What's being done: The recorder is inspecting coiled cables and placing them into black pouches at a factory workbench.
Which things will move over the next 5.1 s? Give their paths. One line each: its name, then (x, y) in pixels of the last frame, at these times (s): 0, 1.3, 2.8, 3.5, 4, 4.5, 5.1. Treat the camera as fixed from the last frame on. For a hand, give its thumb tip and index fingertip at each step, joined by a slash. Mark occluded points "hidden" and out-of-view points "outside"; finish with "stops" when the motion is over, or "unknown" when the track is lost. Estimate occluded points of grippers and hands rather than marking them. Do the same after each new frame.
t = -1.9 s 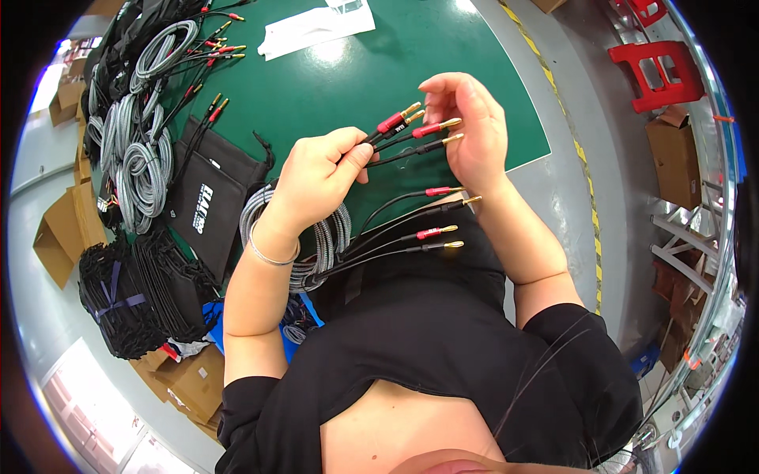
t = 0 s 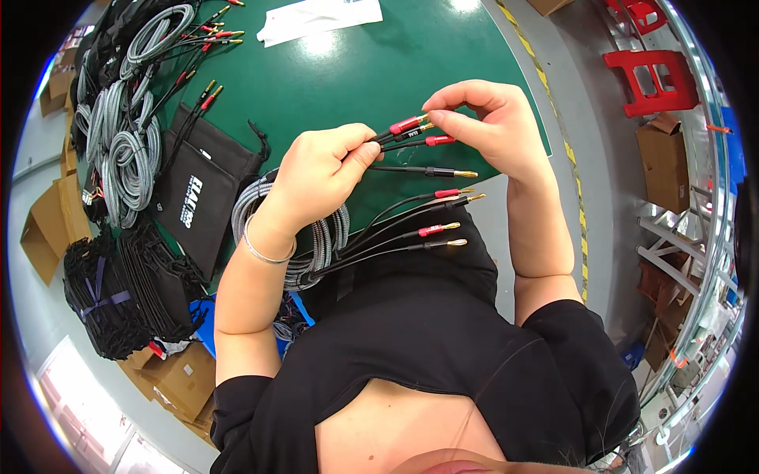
grey braided coiled cable: (291, 231) hidden (290, 230) (280, 244) (280, 244) (281, 242) (288, 233)
right hand: (435, 115)/(431, 106) (453, 99)/(437, 98) (377, 122)/(365, 123) (352, 195)/(300, 175) (347, 194)/(299, 174) (356, 178)/(317, 157) (437, 132)/(433, 123)

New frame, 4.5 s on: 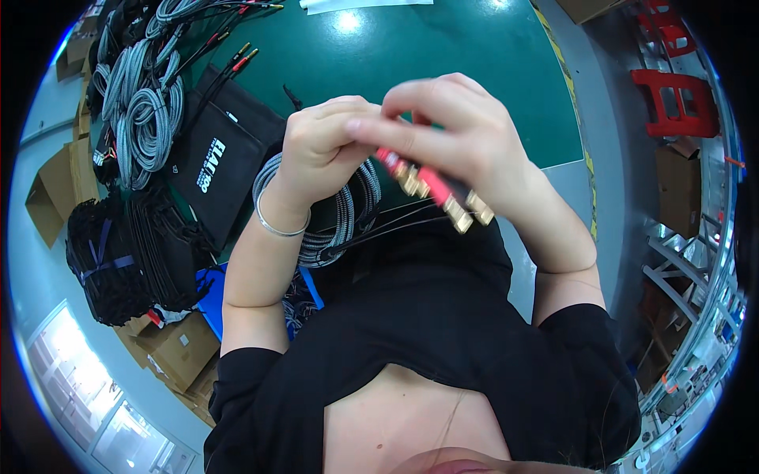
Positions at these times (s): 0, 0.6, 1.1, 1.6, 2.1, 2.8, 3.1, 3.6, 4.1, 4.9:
grey braided coiled cable: (308, 213) (315, 208) (317, 217) (308, 220) (309, 215) (310, 224) (308, 233) stops
left hand: (390, 135)/(399, 118) (427, 116)/(425, 109) (457, 105)/(443, 102) (438, 100)/(431, 91) (421, 87)/(412, 67) (444, 104)/(448, 86) (469, 117)/(470, 105) (456, 98)/(453, 84) (439, 81)/(434, 71) (454, 150)/(441, 145)
right hand: (400, 153)/(365, 126) (478, 121)/(475, 111) (467, 93)/(469, 92) (459, 103)/(459, 90) (455, 99)/(461, 93) (490, 160)/(485, 146) (494, 117)/(494, 102) (479, 102)/(484, 90) (467, 99)/(467, 81) (474, 138)/(476, 130)

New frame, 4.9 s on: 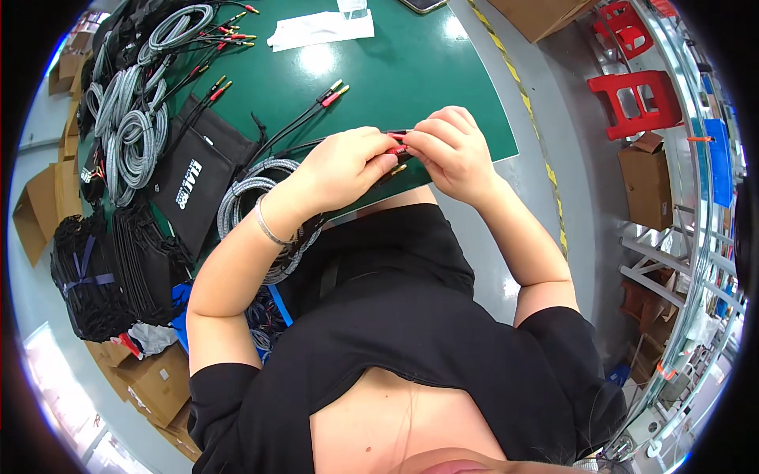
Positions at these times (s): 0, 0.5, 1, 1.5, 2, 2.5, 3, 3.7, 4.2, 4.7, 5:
grey braided coiled cable: (263, 229) (263, 229) (263, 229) (263, 224) (260, 232) (259, 236) (244, 234) (289, 222) (242, 261) (230, 293) (233, 279)
left hand: (394, 159)/(384, 156) (389, 146)/(377, 139) (400, 159)/(385, 146) (378, 199)/(365, 193) (387, 201)/(377, 195) (376, 194)/(365, 191) (382, 198)/(377, 180) (273, 187)/(261, 169) (237, 228)/(256, 188) (275, 285)/(274, 245) (258, 244)/(217, 210)
right hand: (411, 146)/(410, 138) (410, 145)/(414, 139) (412, 142)/(413, 134) (421, 159)/(419, 147) (395, 183)/(404, 177) (401, 183)/(404, 172) (404, 182)/(405, 176) (374, 210)/(374, 183) (332, 202)/(286, 199) (317, 254)/(287, 155) (309, 303)/(275, 242)

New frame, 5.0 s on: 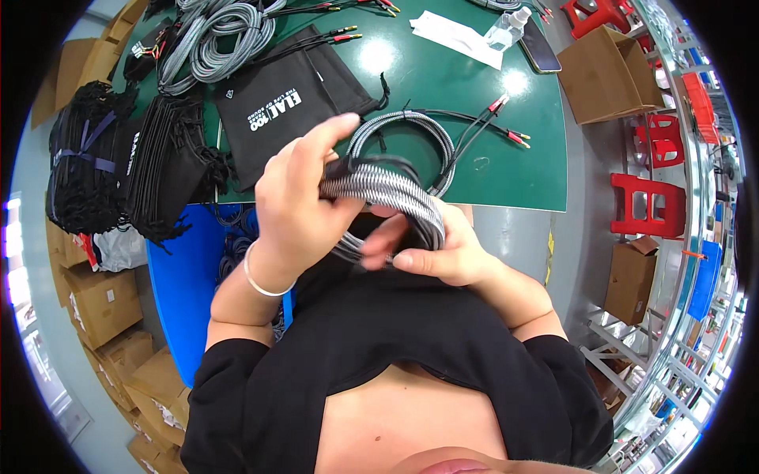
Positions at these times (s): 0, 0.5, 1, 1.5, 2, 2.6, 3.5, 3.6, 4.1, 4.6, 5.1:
grey braided coiled cable: (382, 207) (383, 200) (400, 212) (402, 199) (388, 208) (402, 203) (359, 185) (368, 188) (348, 221) (349, 204) (352, 189)
black ELAC drawstring pouch: (288, 107) (288, 107) (288, 107) (288, 107) (288, 107) (288, 107) (279, 119) (274, 122) (256, 126) (244, 129) (281, 115)
left hand: (362, 191)/(360, 135) (373, 208)/(363, 160) (366, 223)/(362, 202) (376, 207)/(385, 196) (364, 219)/(376, 209) (327, 210)/(339, 190) (301, 157)/(296, 155) (297, 164)/(292, 163) (290, 162)/(284, 167) (287, 183)/(277, 188) (330, 199)/(317, 197)
right hand: (402, 266)/(377, 197) (421, 220)/(408, 189) (431, 216)/(420, 193) (436, 201)/(424, 178) (423, 221)/(422, 201) (438, 209)/(440, 198) (392, 180)/(393, 177) (396, 181)/(397, 179) (386, 211)/(384, 206) (381, 200)/(377, 195) (365, 173)/(362, 171)

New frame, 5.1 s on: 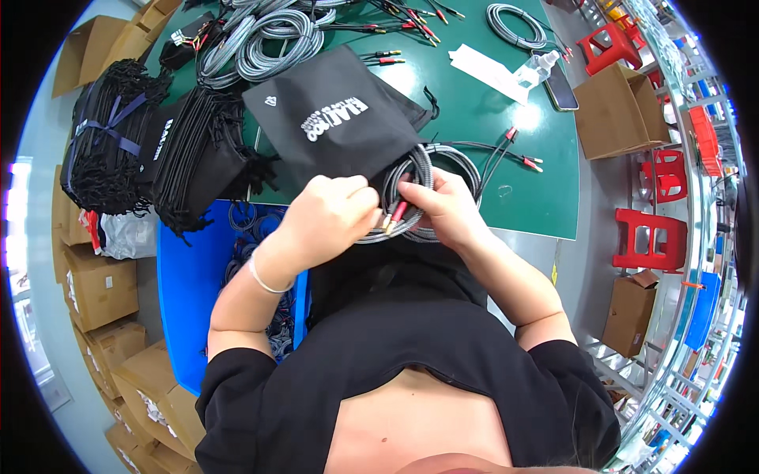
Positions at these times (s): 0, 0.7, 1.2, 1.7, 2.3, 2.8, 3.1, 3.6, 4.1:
grey braided coiled cable: (389, 201) (393, 181) hidden hidden hidden hidden hidden hidden hidden
grey braided coiled cable: (436, 190) (436, 190) (436, 190) (436, 190) (436, 190) (436, 190) (436, 190) (429, 187) (432, 205)
black ELAC drawstring pouch: (332, 123) (331, 104) (374, 109) (332, 108) (326, 24) (284, 117) (80, 52) hidden hidden
left hand: (368, 209)/(357, 205) (358, 168)/(351, 161) (422, 188)/(416, 181) (323, 178)/(310, 165) (153, 41)/(160, 55) unknown
right hand: (402, 189)/(397, 187) (409, 161)/(404, 160) (414, 125)/(407, 110) (405, 144)/(409, 100) outside (583, 54)/(569, 37) (520, 148)/(513, 121) (459, 213)/(477, 177) (465, 196)/(474, 152)

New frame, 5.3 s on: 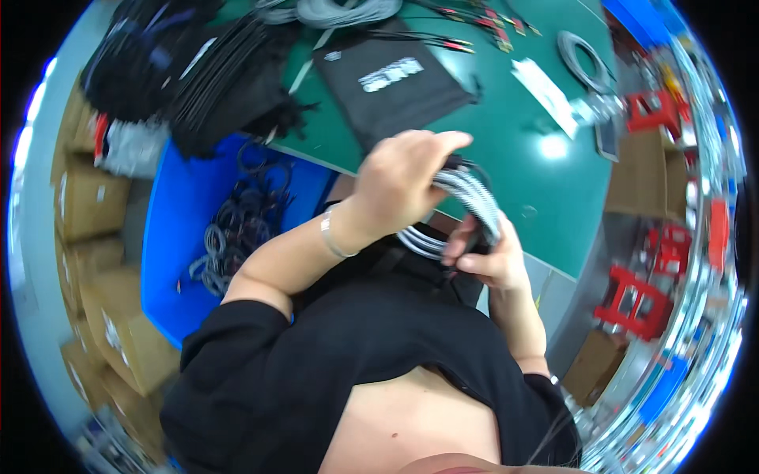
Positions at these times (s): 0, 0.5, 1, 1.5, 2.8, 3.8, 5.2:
grey braided coiled cable: (448, 213) (436, 206) (454, 187) (486, 184) (485, 180) hidden hidden
black ELAC drawstring pouch: (389, 81) (389, 81) (389, 81) (389, 81) (466, 114) (444, 113) (504, 250)
left hand: (449, 178)/(463, 138) (440, 204)/(442, 183) (431, 184)/(435, 174) (422, 147)/(419, 123) (453, 182)/(463, 172) (423, 148)/(429, 141) (211, 66)/(207, 64)
right hand: (458, 264)/(460, 221) (475, 229)/(476, 207) (479, 216)/(482, 203) (500, 216)/(501, 208) (474, 177)/(470, 168) (425, 175)/(433, 170) (670, 252)/(669, 257)

